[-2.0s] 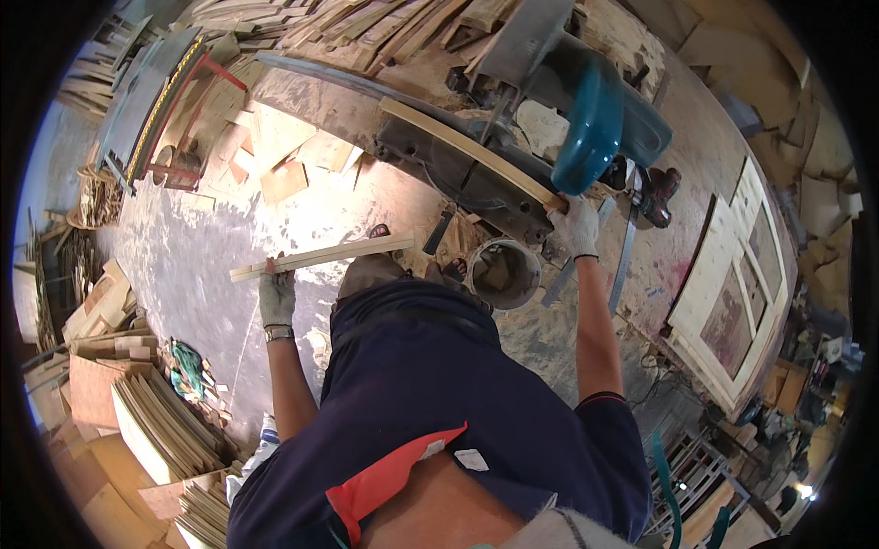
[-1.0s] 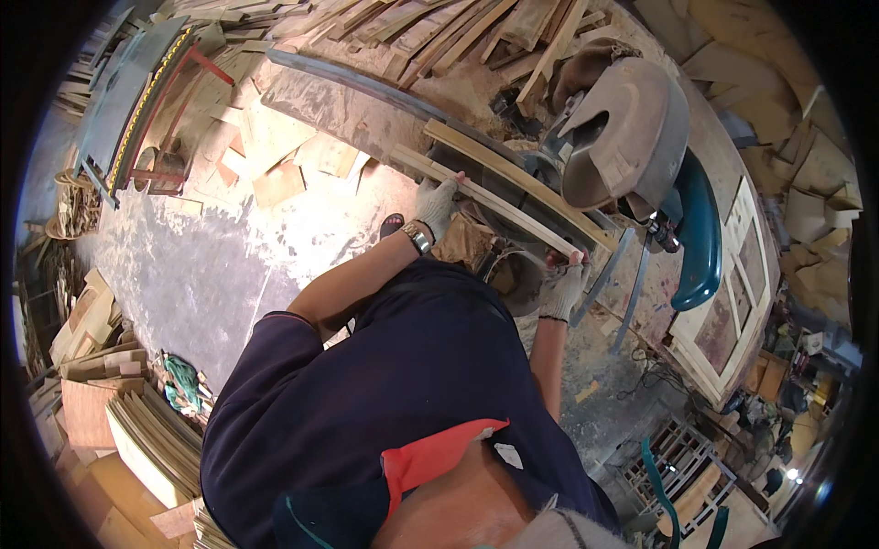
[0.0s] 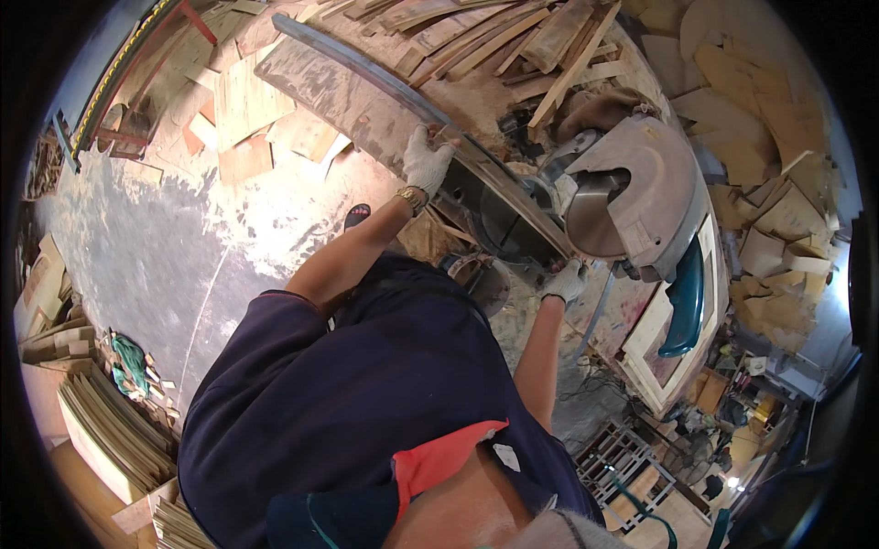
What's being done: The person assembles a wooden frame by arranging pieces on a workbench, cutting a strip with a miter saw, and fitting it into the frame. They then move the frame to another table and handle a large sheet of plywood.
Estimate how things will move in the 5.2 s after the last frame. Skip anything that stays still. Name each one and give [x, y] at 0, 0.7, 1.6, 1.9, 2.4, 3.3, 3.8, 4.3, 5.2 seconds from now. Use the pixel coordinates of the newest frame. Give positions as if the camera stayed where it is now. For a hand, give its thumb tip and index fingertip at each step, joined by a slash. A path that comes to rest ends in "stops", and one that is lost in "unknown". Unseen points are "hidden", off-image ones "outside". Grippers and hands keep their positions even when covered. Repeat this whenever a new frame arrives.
pale wooden strips (pair): [505, 195] [504, 194] [511, 198] [516, 201] [503, 192] [503, 192] [490, 178] [497, 187] [505, 190]
tan wooden strip: [514, 189] [512, 188] [521, 198] [524, 200] [512, 191] [514, 193] [498, 174] [504, 186] [516, 186]
left hand: [457, 138]/[436, 130] [452, 140]/[433, 136] [429, 125]/[421, 123] [425, 124]/[423, 123] [432, 126]/[431, 127] [426, 121]/[430, 121] [420, 116]/[418, 112] [427, 121]/[418, 115] [438, 131]/[425, 129]
right hand: [579, 258]/[575, 257] [576, 253]/[582, 258] [567, 258]/[582, 264] [580, 263]/[579, 266] [569, 244]/[564, 245] [579, 262]/[577, 260] [575, 237]/[543, 237] [565, 244]/[565, 248] [588, 261]/[589, 274]

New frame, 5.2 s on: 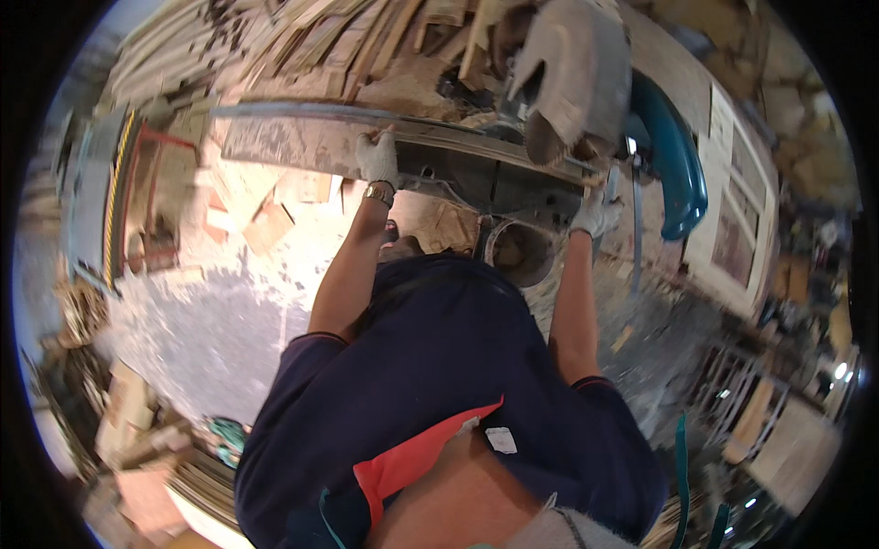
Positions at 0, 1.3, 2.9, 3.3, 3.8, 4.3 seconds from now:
pale wooden strips (pair): [481, 148] [499, 149] [497, 113] [505, 98] [416, 218] [420, 151]
tan wooden strip: [488, 140] [502, 139] [540, 88] [541, 68] [449, 222] [442, 146]
left hand: [391, 128]/[381, 132] [411, 123]/[389, 136] [434, 137]/[465, 128] [448, 137]/[467, 129] [340, 152]/[375, 149] [349, 129]/[352, 132]
right hand: [601, 181]/[610, 194] [620, 172]/[623, 173] [423, 69]/[472, 64] [427, 54]/[489, 44] [405, 208]/[435, 195] [490, 145]/[480, 158]

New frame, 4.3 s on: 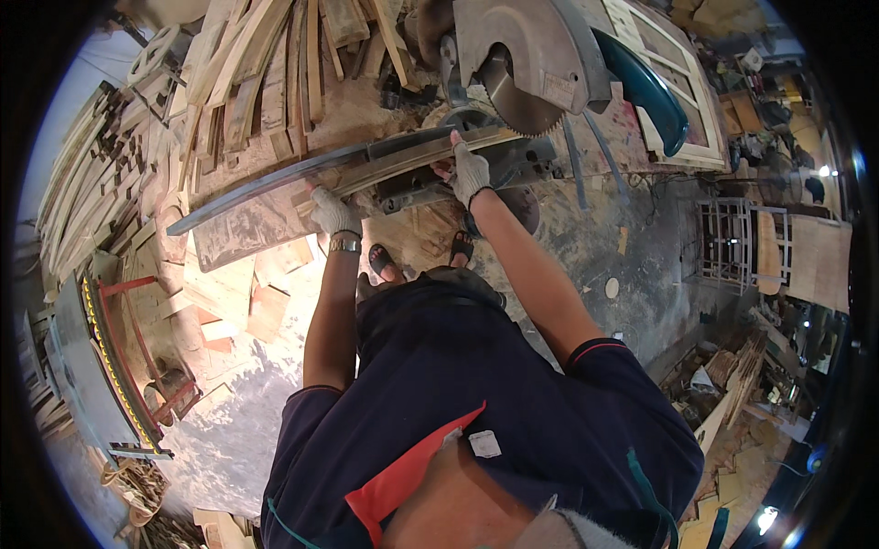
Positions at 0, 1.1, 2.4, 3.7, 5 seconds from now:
pale wooden strips (pair): [391, 169] [411, 154] [398, 154] [394, 154] [398, 149]
tan wooden strip: [409, 155] [411, 144] [397, 145] stops
left hand: [315, 182]/[314, 184] [375, 136]/[378, 166] [320, 170]/[300, 184] [321, 168]/[299, 182] [336, 154]/[339, 173]
right hand: [453, 133]/[447, 149] [454, 126]/[439, 143] [495, 124]/[504, 123] [499, 121]/[499, 123] [500, 119]/[501, 123]

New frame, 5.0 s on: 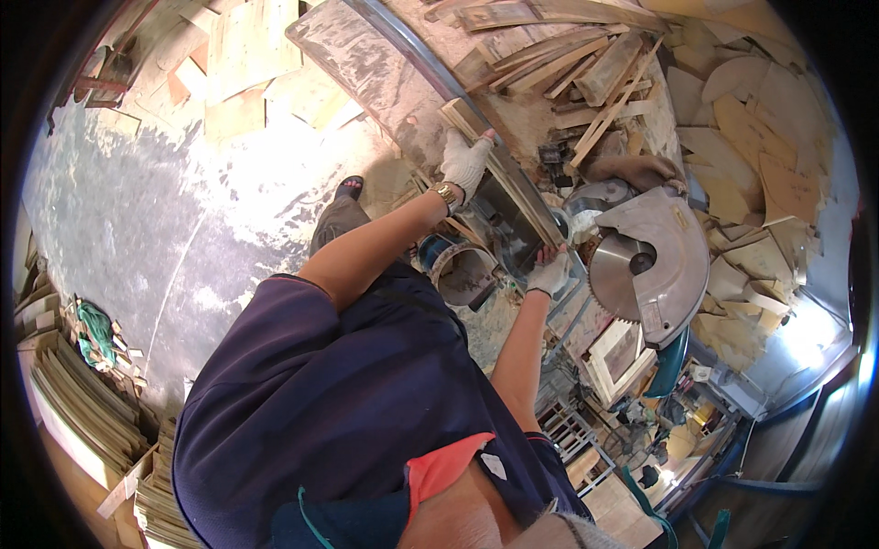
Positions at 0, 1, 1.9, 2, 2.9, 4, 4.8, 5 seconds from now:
pale wooden strips (pair): [507, 178] [502, 176] [488, 173] [489, 170] [487, 168] [461, 160] [306, 304] [330, 316]
tan wooden strip: [515, 173] [510, 171] [502, 179] [502, 175] [494, 166] [468, 158] [307, 297] [331, 309]
miter saw with teal handle: [651, 266] [651, 266] [647, 293] [649, 295] [582, 282] [611, 291] [650, 274] [650, 274]
small wood offcut: hidden hidden hidden hidden hidden [577, 280] [521, 239] [511, 233]
left hand: [493, 132]/[465, 136] [487, 135]/[437, 119] [466, 126]/[469, 124] [460, 120]/[466, 119] [467, 129]/[467, 127] [440, 109]/[448, 110] [311, 297]/[308, 307] [324, 329]/[324, 338]
right hand: [565, 245]/[560, 246] [562, 246]/[559, 247] [686, 366]/[682, 346] [679, 347]/[676, 334] [548, 342]/[556, 338] [593, 352]/[606, 339] [514, 242]/[534, 236] [517, 271]/[530, 260]

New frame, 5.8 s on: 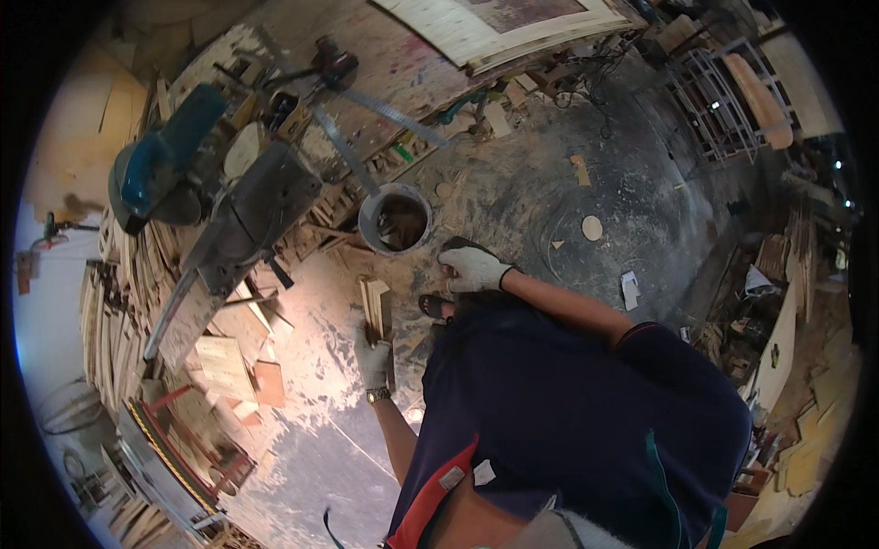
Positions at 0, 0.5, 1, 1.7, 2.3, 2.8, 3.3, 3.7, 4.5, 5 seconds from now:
pale wooden strips (pair): [379, 323] [462, 190] [504, 97] [437, 25] [434, 25] [426, 34] [439, 16] [450, 6] stops
tan wooden strip: [371, 320] [465, 183] [503, 97] [428, 26] [423, 25] [413, 34] [429, 14] [442, 5] stops
small wood offcut: [449, 268] hidden hidden [585, 88] hidden hidden hidden hidden hidden hidden
left hand: [390, 333]/[369, 318] [433, 174]/[443, 170] [547, 117]/[528, 112] [462, 24]/[425, 28] [461, 34]/[429, 23] [454, 37]/[423, 29] [487, 26]/[458, 16] [501, 15]/[474, 6] [533, 40]/[513, 23] [522, 76]/[512, 57]
right hand: [443, 288]/[441, 261] [548, 228]/[542, 214] [579, 155]/[565, 146] [586, 90]/[588, 87] [569, 65]/[566, 65] [567, 33]/[565, 33] [590, 0]/[600, 2] outside/[595, 2] [585, 7]/[589, 2] [603, 42]/[595, 30]

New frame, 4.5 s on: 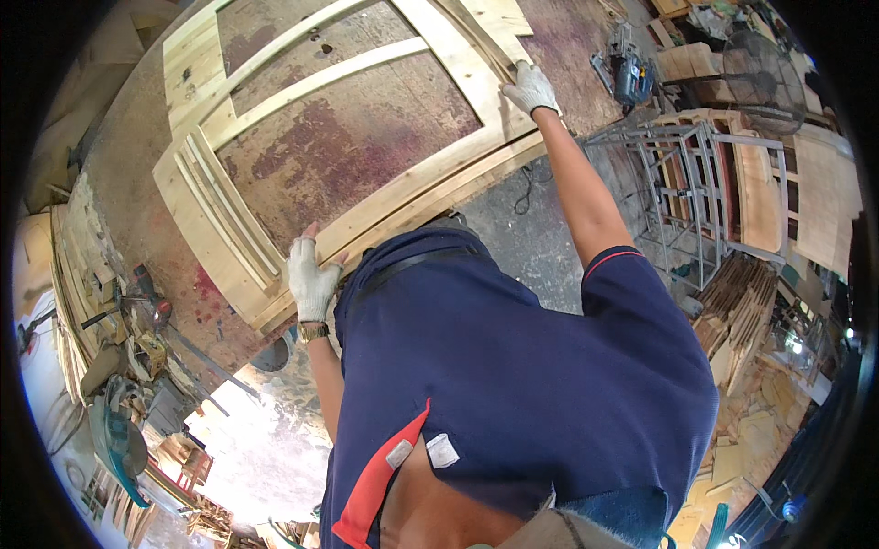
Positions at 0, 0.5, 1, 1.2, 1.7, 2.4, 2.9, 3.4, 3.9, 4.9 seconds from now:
brownish wooden strips (pair): [481, 38] [481, 48] [481, 48] [481, 48] [481, 48] [464, 19] [464, 15] [471, 15] [494, 41] [493, 24]
long wooden slat: [412, 217] [418, 214] [403, 226] [399, 223] [393, 200] [402, 192] [402, 193] [401, 196] [387, 208] [387, 208]
left hand: [339, 254]/[310, 224] [333, 289]/[322, 261] [342, 283]/[332, 264] [343, 282]/[330, 262] [329, 270]/[314, 246] [327, 267]/[312, 243] [328, 268]/[313, 245] [332, 265]/[315, 240] [365, 284]/[364, 284] [270, 315]/[271, 320]
right hand: [503, 86]/[520, 69] [498, 183]/[491, 158] [505, 177]/[493, 158] [509, 170]/[494, 151] [491, 159]/[479, 136] [496, 82]/[515, 69] [496, 73]/[510, 65] [502, 72]/[517, 64] [515, 95]/[521, 92] [561, 94]/[574, 107]

